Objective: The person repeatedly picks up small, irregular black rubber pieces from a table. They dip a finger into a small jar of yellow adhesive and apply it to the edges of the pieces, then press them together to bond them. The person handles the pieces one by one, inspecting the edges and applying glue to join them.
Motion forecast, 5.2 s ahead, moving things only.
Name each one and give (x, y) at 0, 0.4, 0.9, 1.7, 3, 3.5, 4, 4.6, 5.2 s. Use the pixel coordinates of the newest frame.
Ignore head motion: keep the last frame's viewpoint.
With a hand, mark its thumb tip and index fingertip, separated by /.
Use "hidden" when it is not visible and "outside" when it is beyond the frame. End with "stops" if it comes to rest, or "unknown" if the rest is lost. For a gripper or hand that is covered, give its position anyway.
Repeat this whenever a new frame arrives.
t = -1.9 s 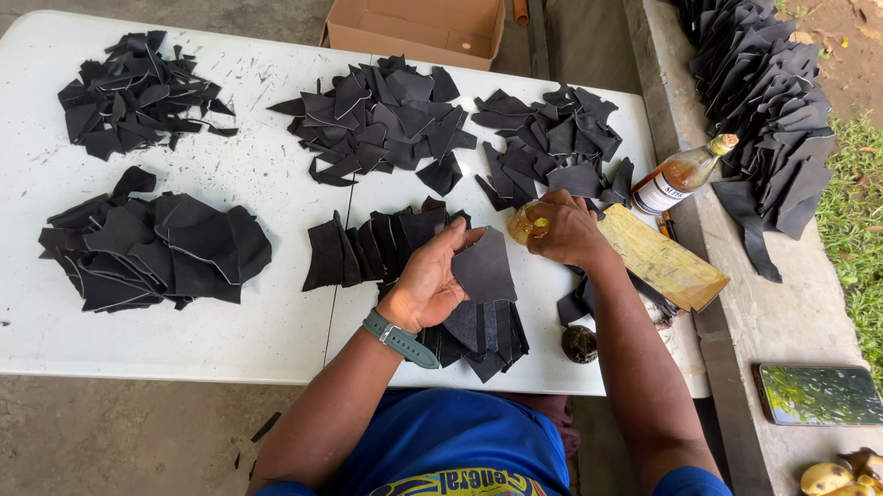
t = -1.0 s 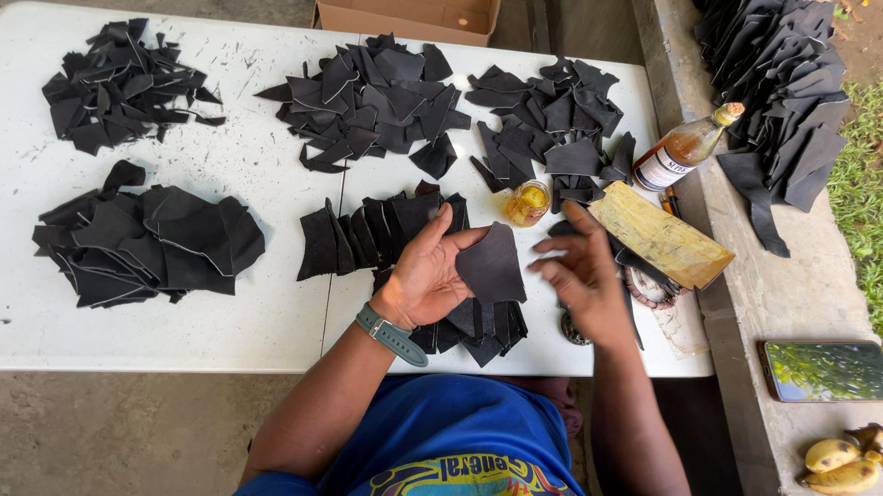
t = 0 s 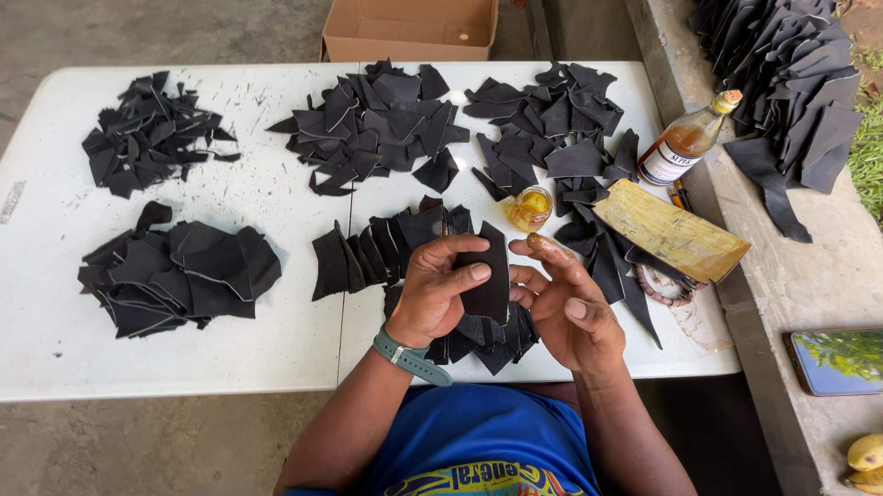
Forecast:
broad black rubber piece: (486, 273) (488, 276) (487, 276) (482, 274) (477, 245) (479, 243) (476, 228) (491, 249) (487, 242)
left hand: (482, 273)/(482, 247) (489, 274)/(487, 245) (489, 277)/(489, 244) (482, 272)/(485, 237) (494, 268)/(488, 226) (490, 275)/(489, 233) (490, 270)/(487, 211) (479, 291)/(496, 235) (479, 282)/(494, 224)
right hand: (573, 309)/(541, 245) (574, 317)/(528, 252) (555, 313)/(527, 247) (523, 338)/(514, 297) (495, 309)/(508, 242) (566, 317)/(511, 249) (513, 326)/(509, 262) (523, 268)/(526, 214) (510, 319)/(502, 275)

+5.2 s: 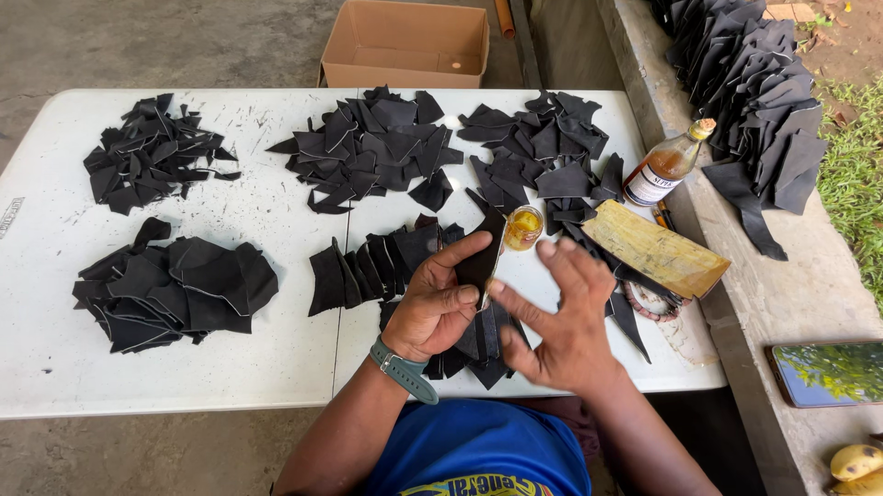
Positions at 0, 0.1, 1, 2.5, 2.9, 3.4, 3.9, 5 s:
broad black rubber piece: (480, 256) (482, 261) (468, 260) (478, 271) (478, 285) (469, 271) (464, 261) (462, 295)
left hand: (472, 294)/(486, 239) (475, 298)/(488, 242) (479, 294)/(480, 251) (469, 305)/(479, 256) (468, 318)/(480, 268) (462, 302)/(472, 255) (482, 295)/(479, 253) (458, 297)/(463, 265)
right hand: (502, 331)/(494, 287) (511, 312)/(504, 269) (528, 357)/(505, 314) (501, 351)/(491, 304) (534, 265)/(528, 219) (498, 358)/(480, 319) (547, 306)/(593, 243) (549, 292)/(613, 231)

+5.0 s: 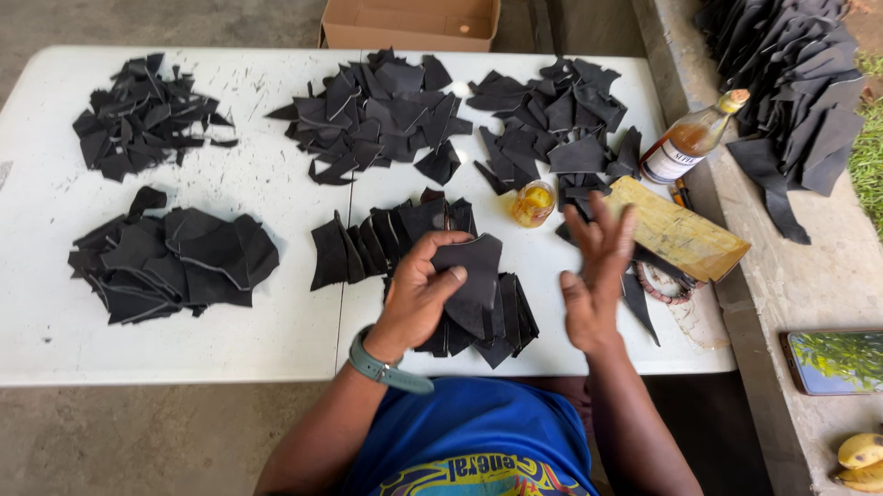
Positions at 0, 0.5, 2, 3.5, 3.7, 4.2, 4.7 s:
broad black rubber piece: (470, 271) (429, 243) hidden (409, 218) stops
tapered black rubber piece: (577, 156) (577, 156) (446, 209) (490, 236) (499, 246) (501, 255) (498, 259)
left hand: (465, 273)/(472, 239) (419, 267)/(431, 257) (445, 216)/(433, 194) (487, 251)/(487, 224) (495, 260)/(500, 219) (498, 271)/(509, 219) (492, 273)/(507, 221)
right hand: (563, 271)/(634, 208) (587, 178)/(621, 110) (545, 219)/(547, 185) (584, 285)/(556, 216) (575, 306)/(545, 222) (531, 277)/(545, 206) (547, 267)/(547, 217)

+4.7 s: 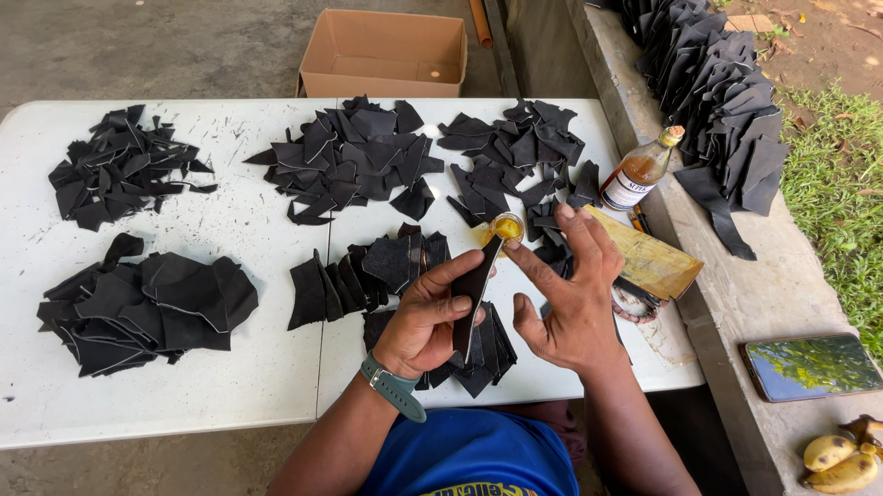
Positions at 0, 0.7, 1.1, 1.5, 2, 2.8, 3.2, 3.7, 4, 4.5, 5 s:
tapered black rubber piece: (472, 289) (464, 288) (446, 279) (437, 284) (449, 265) (452, 242) (449, 237) (466, 259) (464, 264) (467, 282) (468, 302)
left hand: (466, 303)/(478, 253) (460, 298)/(471, 251) (443, 291)/(449, 249) (433, 298)/(436, 255) (449, 293)/(448, 251) (463, 282)/(457, 226) (459, 275)/(451, 218) (464, 294)/(468, 235) (459, 299)/(467, 243) (457, 315)/(470, 260) (453, 329)/(471, 273)
right hand: (517, 294)/(513, 248) (493, 341)/(486, 302) (519, 298)/(518, 265) (506, 258)/(507, 231) (535, 302)/(518, 237) (499, 348)/(479, 271) (494, 346)/(480, 280) (495, 354)/(481, 298) (500, 367)/(491, 313) (499, 323)/(487, 277) (527, 269)/(527, 216)

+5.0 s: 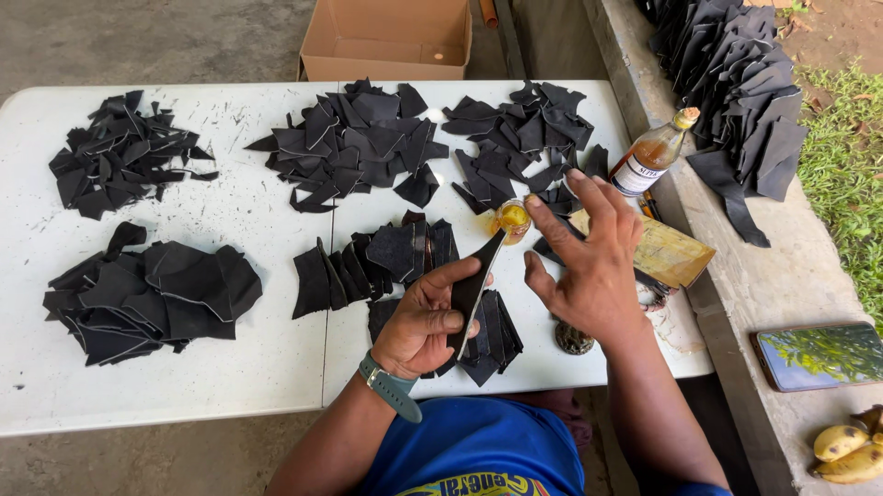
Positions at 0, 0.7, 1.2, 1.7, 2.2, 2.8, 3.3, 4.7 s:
tapered black rubber piece: (470, 292) (474, 280) (438, 267) (440, 275) (394, 253) (391, 248) (384, 240) (384, 240)
left hand: (455, 319)/(474, 263) (461, 310)/(476, 258) (438, 278)/(417, 212) (408, 274)/(421, 237) (378, 266)/(389, 262) (358, 250)/(391, 243) (480, 304)/(491, 286) (457, 231)/(434, 195)
right hand: (531, 259)/(531, 203) (509, 301)/(499, 260) (507, 375)/(500, 333) (507, 352)/(520, 302) (561, 313)/(582, 264) (533, 169)/(541, 119) (517, 161)/(508, 113) (515, 238)/(513, 213)

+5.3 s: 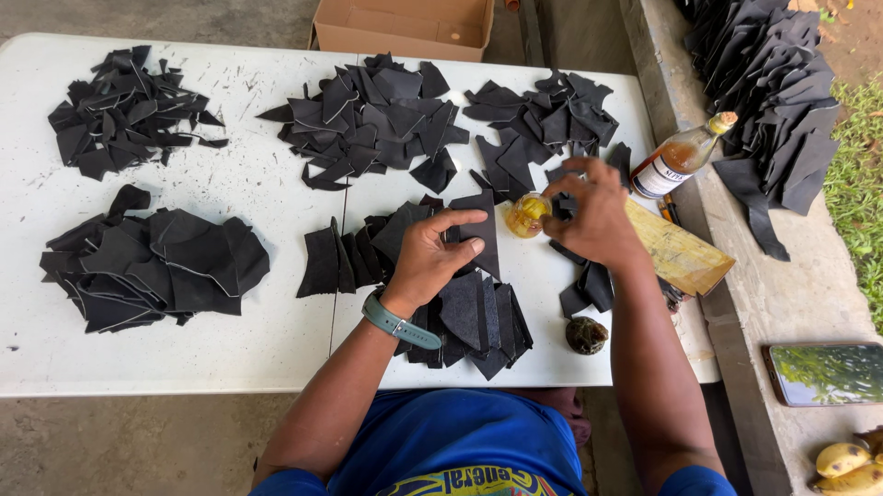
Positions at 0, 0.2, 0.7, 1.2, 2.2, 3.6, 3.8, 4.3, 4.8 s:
four-sided black rubber piece: (476, 234) (482, 243) (499, 266) (494, 264) (495, 259) (498, 240) (492, 236) (486, 236) (495, 248)
left hand: (478, 248)/(485, 220) (482, 249)/(488, 218) (493, 272)/(507, 229) (486, 268)/(501, 226) (486, 263)/(500, 219) (496, 278)/(497, 213) (493, 271)/(492, 208) (498, 276)/(490, 205) (486, 281)/(496, 212)
right hand: (549, 227)/(548, 197) (575, 273)/(560, 211) (543, 292)/(544, 224) (528, 337)/(516, 298) (520, 337)/(511, 297) (524, 336)/(516, 288) (533, 357)/(519, 327) (517, 328)/(515, 294) (526, 383)/(513, 344)

